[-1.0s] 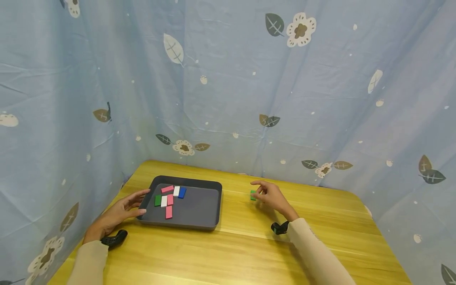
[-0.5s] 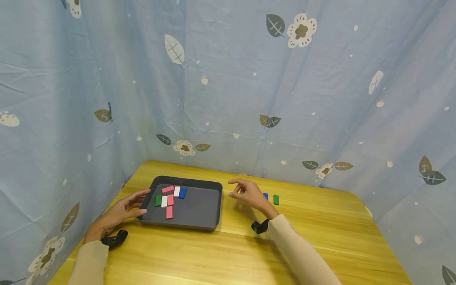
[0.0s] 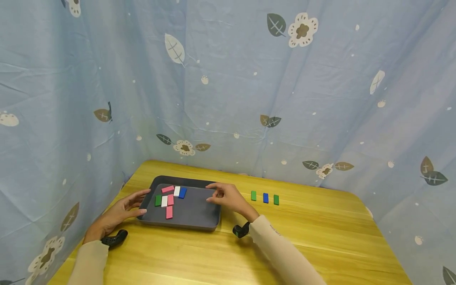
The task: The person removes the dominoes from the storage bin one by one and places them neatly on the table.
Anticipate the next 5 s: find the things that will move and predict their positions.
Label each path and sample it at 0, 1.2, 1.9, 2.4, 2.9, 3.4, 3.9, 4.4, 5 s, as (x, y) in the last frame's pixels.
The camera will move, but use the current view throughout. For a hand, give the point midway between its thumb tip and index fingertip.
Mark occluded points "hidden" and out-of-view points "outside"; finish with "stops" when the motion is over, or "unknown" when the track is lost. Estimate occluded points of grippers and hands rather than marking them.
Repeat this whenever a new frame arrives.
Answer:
pink domino: (170, 212) (170, 212) (170, 212) (170, 212) (170, 211) (177, 204) (193, 198) (211, 194) (234, 194)
right hand: (203, 195) (169, 210) (166, 213) (165, 212) (167, 212) (173, 205) (190, 199) (208, 195) (231, 194)

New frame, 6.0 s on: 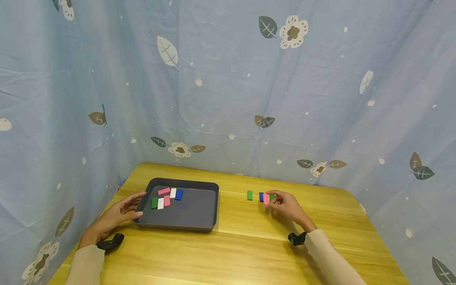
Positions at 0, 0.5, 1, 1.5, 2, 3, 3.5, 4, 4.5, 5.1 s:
pink domino: (266, 199) (277, 201) (283, 200) (282, 200) (282, 200) hidden hidden (281, 200) stops
right hand: (264, 200) (274, 202) (281, 201) (281, 200) (281, 201) (269, 190) (251, 185) (232, 182) (214, 182) (195, 184)

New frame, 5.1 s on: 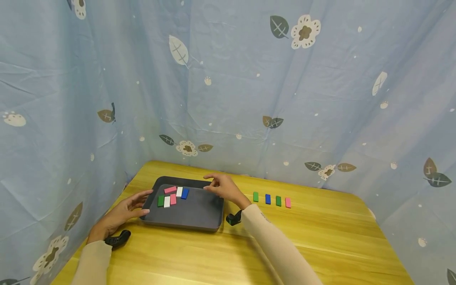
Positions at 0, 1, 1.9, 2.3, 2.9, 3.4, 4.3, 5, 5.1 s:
blue domino: (185, 193) (185, 194) (185, 192) (185, 193) (187, 192) (195, 187) (219, 185) (247, 187) (251, 187)
right hand: (201, 184) (185, 191) (183, 194) (182, 194) (184, 193) (191, 187) (216, 186) (244, 187) (248, 188)

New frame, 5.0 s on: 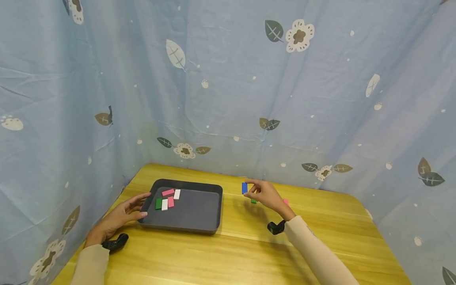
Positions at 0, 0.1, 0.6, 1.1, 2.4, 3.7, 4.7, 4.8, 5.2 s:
blue domino: (244, 188) (249, 189) (268, 197) (286, 202) (296, 204) hidden (295, 206) stops
right hand: (242, 189) (246, 189) (265, 198) (284, 203) (295, 205) (275, 192) (223, 190) (217, 190) (199, 193)

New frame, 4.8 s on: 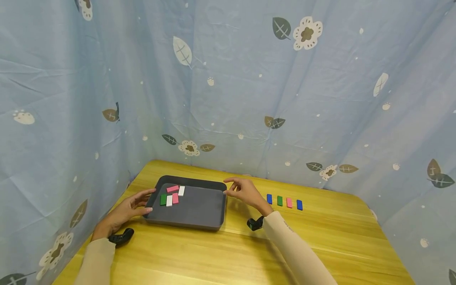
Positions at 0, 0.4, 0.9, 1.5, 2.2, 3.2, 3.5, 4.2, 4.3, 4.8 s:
white domino: (181, 191) (181, 191) (181, 191) (181, 191) (181, 191) (183, 191) (185, 190) (202, 186) (206, 188) (226, 194)
right hand: (221, 188) (203, 190) (192, 187) (184, 190) (182, 193) (180, 192) (183, 191) (199, 188) (204, 189) (224, 195)

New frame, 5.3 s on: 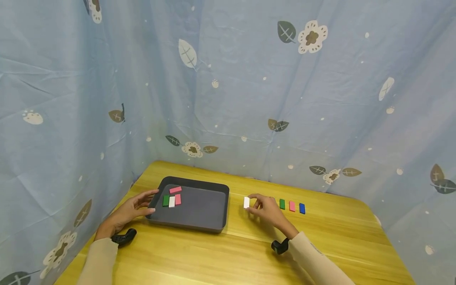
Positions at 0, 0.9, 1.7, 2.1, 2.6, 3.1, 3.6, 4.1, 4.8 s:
white domino: (247, 203) (261, 213) (262, 218) stops
right hand: (244, 204) (258, 215) (260, 220) (261, 220) (257, 208) (240, 200) (220, 197) (200, 199) (184, 206)

